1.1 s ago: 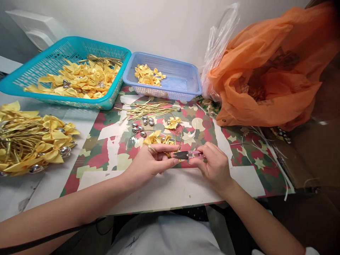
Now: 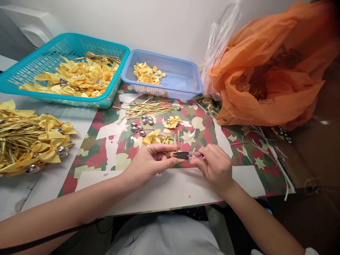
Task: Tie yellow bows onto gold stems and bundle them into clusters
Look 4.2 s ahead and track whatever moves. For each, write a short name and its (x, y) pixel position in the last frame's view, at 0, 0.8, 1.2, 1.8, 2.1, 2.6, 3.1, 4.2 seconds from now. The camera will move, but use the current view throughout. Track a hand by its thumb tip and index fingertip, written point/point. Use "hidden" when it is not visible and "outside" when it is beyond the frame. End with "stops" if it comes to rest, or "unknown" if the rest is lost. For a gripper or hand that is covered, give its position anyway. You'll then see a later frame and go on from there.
pink thread snips: (190, 155) (207, 147) (212, 139) (225, 143) stops
yellow bow with gold stem: (172, 154) (175, 151) (173, 151) (163, 140) (164, 141) (167, 151) (170, 144) (171, 145)
yellow ribbon bow: (173, 123) (173, 123) (173, 123) (173, 123) (173, 123) (177, 126) (184, 139) (183, 153)
left hand: (180, 161)/(179, 150) (179, 160)/(181, 144) (178, 160)/(181, 146) (171, 146)/(171, 132) (172, 145)/(169, 128) (163, 143)/(164, 124) (177, 153)/(172, 137) (173, 147)/(172, 137)
right hand: (189, 161)/(196, 160) (207, 147)/(209, 153) (211, 141)/(214, 135) (183, 136)/(185, 140) (177, 139)/(174, 138) (184, 127)/(182, 131) (193, 124)/(187, 132) (186, 133)/(181, 138)

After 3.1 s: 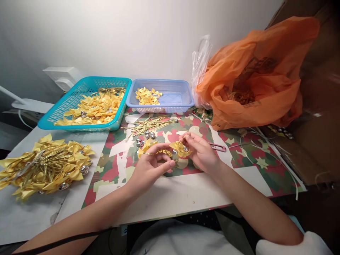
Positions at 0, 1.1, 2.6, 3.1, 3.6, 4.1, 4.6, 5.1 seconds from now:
yellow bow with gold stem: (170, 154) (171, 155) (168, 153) (169, 156) (168, 156) (164, 150) (163, 152) (172, 153)
yellow ribbon bow: (181, 148) (181, 160) hidden hidden hidden hidden hidden hidden
left hand: (176, 161)/(172, 147) (173, 156)/(172, 148) (168, 151)/(163, 141) (176, 166)/(171, 150) (166, 150)/(165, 148) (162, 148)/(161, 145) (172, 158)/(169, 152) (178, 164)/(173, 150)
right hand: (185, 135)/(184, 141) (180, 142)/(178, 147) (175, 152)/(171, 154) (178, 149)/(180, 149) (178, 152)/(178, 148) (183, 144)/(190, 137) (183, 147)/(189, 140) (172, 152)/(182, 149)

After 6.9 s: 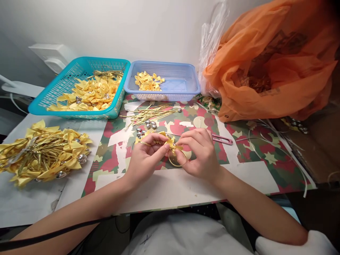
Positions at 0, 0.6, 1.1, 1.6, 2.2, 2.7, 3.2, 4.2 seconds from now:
yellow bow with gold stem: (172, 145) (173, 146) (178, 150) (175, 144) (175, 146) (176, 149) (172, 147) (168, 156)
left hand: (171, 145)/(167, 142) (174, 146)/(169, 144) (173, 145)/(173, 141) (171, 142)/(168, 143) (171, 147)/(169, 145) (174, 147)/(174, 150) (165, 140)/(167, 138) (157, 149)/(163, 141)
right hand: (178, 148)/(178, 148) (177, 146)/(177, 150) (179, 148)/(179, 149) (180, 146)/(184, 141) (172, 152)/(176, 152) (171, 156)/(178, 158) (180, 147)/(175, 149) (251, 79)/(251, 77)

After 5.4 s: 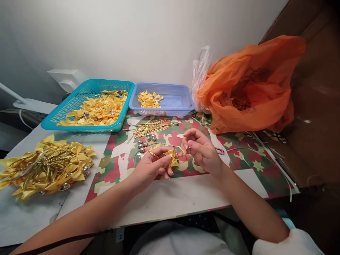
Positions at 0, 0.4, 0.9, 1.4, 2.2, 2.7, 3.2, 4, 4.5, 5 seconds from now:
yellow bow with gold stem: (171, 157) (168, 152) (171, 155) (169, 155) (170, 155) (173, 154) (174, 153) (173, 156) (175, 163) (171, 170)
left hand: (174, 156)/(174, 152) (169, 152)/(170, 140) (168, 154)/(170, 137) (167, 153)/(165, 144) (168, 157)/(169, 144) (170, 155)/(169, 146) (167, 156)/(166, 145) (163, 154)/(162, 145) (175, 160)/(179, 167) (179, 164)/(176, 167)
right hand: (188, 145)/(185, 139) (183, 145)/(189, 141) (188, 140)/(185, 137) (235, 103)/(235, 101) (189, 135)/(188, 132) (185, 140)/(185, 136) (186, 142)/(186, 137) (191, 147)/(191, 142) (180, 171)/(180, 175) (178, 183)/(173, 191)

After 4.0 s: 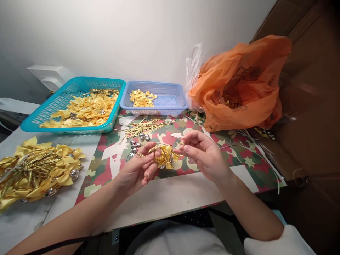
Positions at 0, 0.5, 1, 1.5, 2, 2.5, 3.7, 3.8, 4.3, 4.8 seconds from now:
pink thread snips: (203, 147) (203, 147) (203, 147) (203, 147) (203, 147) (201, 146) (174, 154) (174, 154) (174, 154) (184, 147)
yellow bow with gold stem: (166, 156) (168, 163) (164, 170) (161, 169) (168, 159) (164, 163) (162, 158) (163, 158) (164, 158) (166, 156)
left hand: (156, 155)/(154, 146) (167, 160)/(173, 166) (172, 164)/(169, 166) (170, 161)/(166, 159) (172, 162)/(164, 163) (170, 160)/(162, 160) (168, 158)/(165, 151) (168, 158)/(165, 151) (169, 159)/(166, 152) (165, 153)/(163, 148)
right hand: (183, 146)/(183, 141) (173, 171)/(172, 176) (171, 183)/(165, 191) (170, 183)/(160, 187) (170, 157)/(168, 157) (195, 148)/(196, 141) (176, 156)/(176, 154) (176, 156)/(176, 154) (176, 154)/(177, 156) (171, 157)/(185, 156)

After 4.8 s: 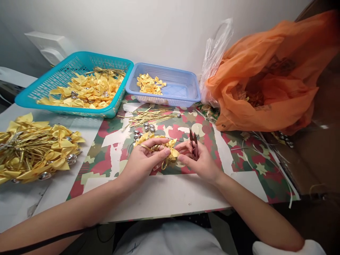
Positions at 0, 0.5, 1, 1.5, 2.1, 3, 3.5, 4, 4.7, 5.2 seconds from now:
pink thread snips: (194, 145) (199, 142) (201, 139) (195, 139) (196, 144) (187, 154) (186, 154) (190, 150) (199, 151) (196, 151)
yellow bow with gold stem: (172, 152) (174, 153) (179, 154) (180, 155) (173, 153) (174, 157) (174, 157) (175, 155) (182, 158) (177, 157)
left hand: (171, 149)/(168, 142) (172, 148)/(169, 148) (170, 148)/(169, 144) (180, 156)/(177, 155) (179, 157)/(168, 153) (178, 158)/(176, 152) (178, 158)/(176, 151) (177, 157)/(175, 152) (180, 156)/(177, 151) (179, 177)/(182, 138)
right hand: (178, 154)/(193, 154) (176, 156)/(192, 153) (186, 154)/(195, 149) (181, 157)/(189, 151) (192, 149)/(196, 157) (182, 156)/(197, 163) (181, 155)/(194, 162) (187, 150)/(196, 158) (180, 154)/(180, 156) (180, 153)/(180, 155)

